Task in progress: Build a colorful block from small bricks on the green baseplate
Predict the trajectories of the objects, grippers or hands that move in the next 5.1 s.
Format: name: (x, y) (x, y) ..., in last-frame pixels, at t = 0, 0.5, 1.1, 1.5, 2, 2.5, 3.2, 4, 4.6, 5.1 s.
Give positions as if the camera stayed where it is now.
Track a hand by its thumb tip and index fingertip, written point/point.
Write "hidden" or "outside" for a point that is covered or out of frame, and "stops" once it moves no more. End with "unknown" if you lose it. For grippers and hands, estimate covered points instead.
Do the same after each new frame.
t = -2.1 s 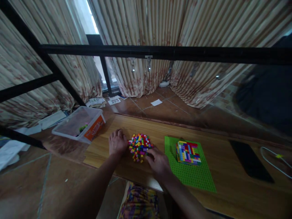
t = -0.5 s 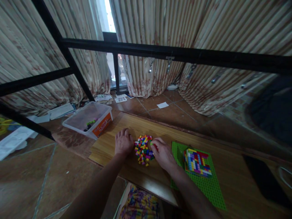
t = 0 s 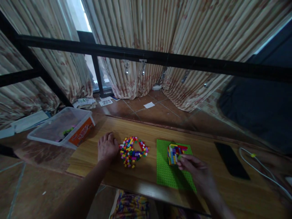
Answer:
small red brick: (179, 158) (174, 150) (178, 146) (172, 145) (171, 146) hidden hidden hidden hidden hidden
small green brick: hidden hidden hidden hidden hidden hidden (153, 169) (170, 157) (157, 160) (147, 162)
right hand: (180, 158)/(179, 157) (174, 149)/(173, 152) (178, 146)/(178, 146) (172, 146)/(171, 145) (172, 146)/(171, 145) (141, 163)/(137, 161) (156, 170)/(152, 169) (171, 161)/(167, 159) (140, 152)/(137, 154) (143, 153)/(139, 153)

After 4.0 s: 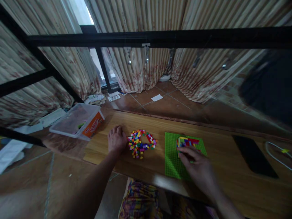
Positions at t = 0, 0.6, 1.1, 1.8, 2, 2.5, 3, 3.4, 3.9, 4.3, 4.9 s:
small green brick: (178, 150) (165, 152) (155, 154) stops
small purple brick: hidden hidden (144, 146) (144, 146) (147, 150) (168, 149) (190, 140) (185, 140) stops
right hand: (179, 154)/(175, 151) (147, 144)/(144, 146) (150, 145)/(146, 145) (149, 147)/(147, 149) (147, 151)/(146, 152) (170, 152)/(167, 149) (192, 142)/(189, 141) (187, 141)/(185, 141) (187, 141)/(185, 141) (187, 141)/(186, 141) (187, 140)/(189, 140)

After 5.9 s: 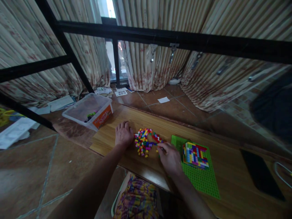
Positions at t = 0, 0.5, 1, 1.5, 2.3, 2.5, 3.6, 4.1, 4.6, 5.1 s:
small dark blue brick: (154, 144) (151, 144) (156, 149) (156, 152) (156, 155) (165, 168) (208, 177) (198, 149) (194, 148) (193, 148)
left hand: (131, 128)/(129, 124) (130, 128)/(130, 124) (130, 128)/(129, 124) (130, 128)/(130, 124) (125, 125)/(126, 122) (133, 141)/(131, 135) (179, 188)/(169, 183) (166, 163)/(167, 165) (167, 162)/(169, 163) (169, 164)/(171, 164)
right hand: (159, 148)/(156, 146) (153, 144)/(149, 145) (157, 149)/(154, 151) (153, 152)/(148, 155) (159, 156)/(155, 155) (167, 167)/(163, 164) (211, 184)/(202, 179) (203, 151)/(197, 149) (199, 148)/(192, 148) (198, 148)/(193, 150)

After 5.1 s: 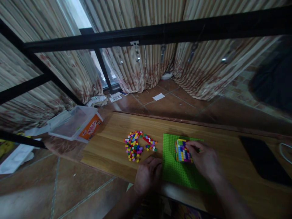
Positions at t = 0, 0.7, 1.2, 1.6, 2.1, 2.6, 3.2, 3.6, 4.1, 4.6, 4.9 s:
long red brick: (147, 140) (147, 140) (145, 139) (146, 139) (195, 151) (190, 147) (186, 143) (187, 147) (184, 146) (188, 150) (183, 150)
left hand: (161, 166)/(164, 166) (155, 164)/(159, 162) (152, 165)/(158, 160) (152, 163)/(157, 160) (151, 160)/(155, 158) (151, 161)/(155, 158) (153, 163)/(158, 157) (177, 150)/(176, 138) (180, 147)/(182, 134) (173, 145)/(174, 137) (176, 151)/(179, 145)
right hand: (189, 145)/(186, 147) (179, 153)/(177, 150) (146, 141)/(145, 142) (149, 141)/(147, 142) (197, 162)/(197, 156) (190, 153)/(190, 148) (189, 148)/(183, 146) (198, 153)/(194, 148) (191, 148)/(188, 145) (193, 155)/(192, 156) (185, 156)/(186, 159)

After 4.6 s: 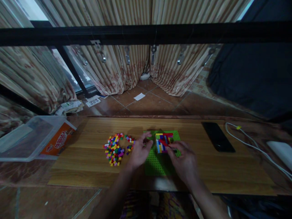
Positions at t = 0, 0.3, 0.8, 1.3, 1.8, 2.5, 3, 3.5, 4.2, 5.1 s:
long red brick: (163, 143) (160, 144) stops
left hand: (151, 142)/(152, 133) (155, 146)/(157, 140) (154, 149)/(159, 141) (155, 148)/(158, 141) (158, 137)/(158, 138) (156, 138)/(158, 138) (159, 139)/(158, 138) (159, 139)/(158, 138) (158, 139)/(157, 138) (135, 174)/(136, 171)
right hand: (168, 146)/(168, 147) (162, 149)/(163, 152) (159, 151)/(160, 152) stops

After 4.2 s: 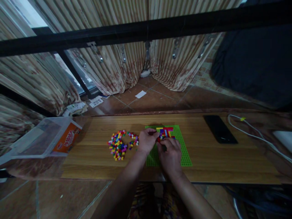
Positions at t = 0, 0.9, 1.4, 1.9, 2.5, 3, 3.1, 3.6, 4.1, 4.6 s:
small magenta brick: hidden (125, 147) (125, 147) (125, 147) (125, 150) (125, 153) (134, 157) (161, 145) stops
left hand: (159, 134)/(158, 133) (137, 166)/(138, 164) (100, 154)/(100, 150) (99, 140)/(101, 137) stops

